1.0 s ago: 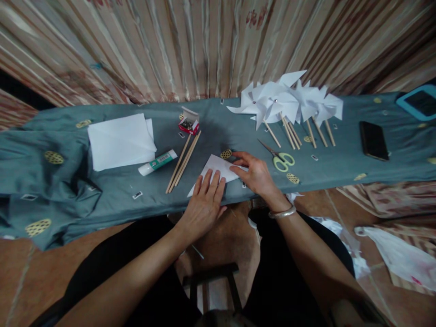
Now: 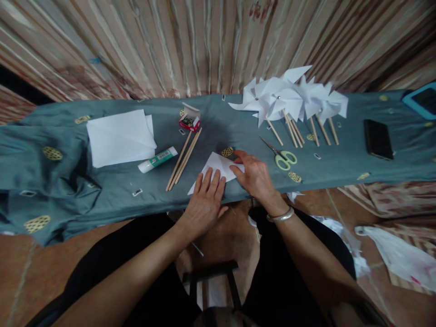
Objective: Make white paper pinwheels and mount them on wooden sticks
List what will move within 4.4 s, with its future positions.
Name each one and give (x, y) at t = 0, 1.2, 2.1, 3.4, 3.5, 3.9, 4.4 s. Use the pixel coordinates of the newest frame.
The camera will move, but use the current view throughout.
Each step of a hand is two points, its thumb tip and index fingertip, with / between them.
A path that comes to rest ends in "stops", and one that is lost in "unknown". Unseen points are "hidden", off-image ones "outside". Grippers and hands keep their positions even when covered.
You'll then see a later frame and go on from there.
creased white paper square: (218, 166) (221, 169) (222, 174) (233, 157) (231, 151) (231, 140) (224, 128)
green-handled scissors: (280, 156) (280, 156) (280, 156) (279, 155) (279, 155) (278, 155) (268, 162)
left hand: (226, 205)/(225, 179) (208, 207)/(212, 183) (201, 195)/(204, 172) (223, 171)/(216, 153) (220, 168)/(206, 138) (213, 142)/(206, 132) (206, 137)/(203, 135)
right hand: (231, 166)/(232, 153) (248, 171)/(253, 153) (235, 178)/(238, 163) (287, 164)/(284, 156) (285, 165)/(282, 157) (281, 164)/(281, 160) (273, 170)/(273, 163)

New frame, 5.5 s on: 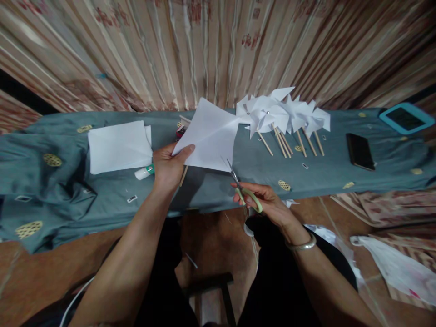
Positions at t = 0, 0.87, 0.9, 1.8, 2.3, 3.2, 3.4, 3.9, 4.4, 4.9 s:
creased white paper square: (210, 137) (212, 140) (212, 140) (212, 141) (216, 144) (220, 147) (220, 147) (223, 149) stops
left hand: (194, 146)/(191, 145) (198, 149)/(195, 149) (199, 149)/(195, 149) (198, 150)/(195, 149) (202, 153)/(198, 151) (205, 155)/(202, 154) (206, 156)/(203, 155) (209, 158)/(205, 158) stops

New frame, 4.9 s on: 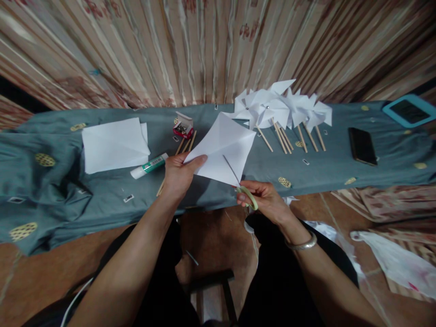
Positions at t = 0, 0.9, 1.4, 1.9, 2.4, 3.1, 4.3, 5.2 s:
creased white paper square: (222, 149) (210, 142) (227, 169) (229, 171) (233, 154) (206, 144) (188, 133) (189, 135)
green-handled scissors: (240, 186) (251, 192) (278, 165) (263, 165) (257, 162) (242, 160) (221, 191) (220, 189)
left hand: (208, 157)/(204, 155) (196, 151)/(192, 149) (210, 170)/(207, 169) (208, 157)/(204, 148) (224, 164)/(209, 152) (214, 157)/(205, 145) (190, 146)/(179, 135) (191, 147)/(179, 135)
right hand: (237, 197)/(232, 190) (251, 202)/(241, 196) (261, 172)/(268, 154) (252, 173)/(255, 160) (244, 166)/(250, 154) (225, 164)/(233, 152) (214, 200)/(213, 199) (213, 201)/(213, 196)

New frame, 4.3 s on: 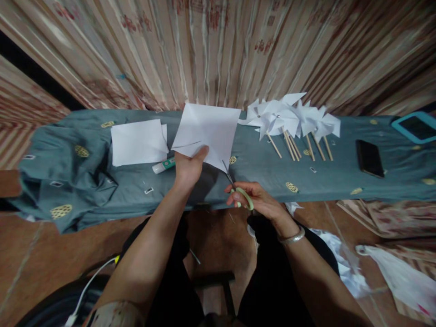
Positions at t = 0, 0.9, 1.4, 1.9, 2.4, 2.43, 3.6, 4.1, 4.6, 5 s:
creased white paper square: (207, 135) (208, 137) (209, 136) (209, 137) (213, 140) (213, 140) (218, 143) (220, 145) stops
left hand: (208, 147)/(199, 136) (209, 148)/(199, 136) (209, 148)/(198, 136) (209, 148)/(199, 137) (212, 151)/(201, 138) (212, 151)/(201, 138) (216, 155)/(207, 140) (218, 157)/(209, 139) (220, 159)/(211, 143) (221, 159)/(212, 145)

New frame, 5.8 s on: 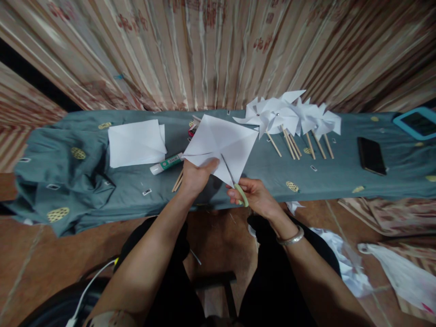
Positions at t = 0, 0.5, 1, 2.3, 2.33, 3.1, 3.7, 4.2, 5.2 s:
creased white paper square: (221, 148) (221, 148) (208, 144) (250, 134) (250, 133) (209, 133) (200, 129) (204, 133) (202, 133)
green-handled scissors: (234, 183) (235, 183) (252, 183) (283, 147) (284, 147) (249, 150) (234, 184) stops
left hand: (220, 160)/(210, 145) (219, 160)/(211, 146) (211, 155)/(201, 139) (222, 154)/(227, 150) (227, 156)/(229, 151) (192, 141)/(198, 134) (184, 136)/(188, 135) (190, 137)/(192, 137) (189, 138)/(190, 137)
right hand: (225, 196)/(228, 194) (224, 198)/(226, 192) (249, 191)/(244, 190) (267, 147)/(269, 146) (266, 145)/(268, 145) (236, 150)/(236, 152) (226, 191)/(220, 191) (225, 190)/(219, 189) (223, 194)/(220, 191)

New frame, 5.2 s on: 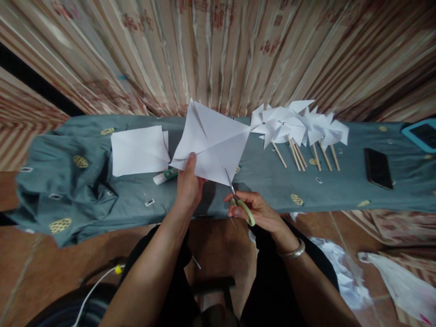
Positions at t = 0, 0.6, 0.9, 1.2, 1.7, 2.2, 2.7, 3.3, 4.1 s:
creased white paper square: (208, 146) (208, 147) (207, 146) (208, 147) (208, 145) (208, 146) (214, 149) (214, 151) (220, 153)
left hand: (195, 151)/(195, 149) (192, 152)/(192, 148) (193, 150)/(192, 148) (202, 151)/(195, 148) (215, 161)/(204, 151) (215, 162)/(204, 151) (220, 167)/(211, 159) (221, 168)/(211, 161) (224, 171)/(216, 164)

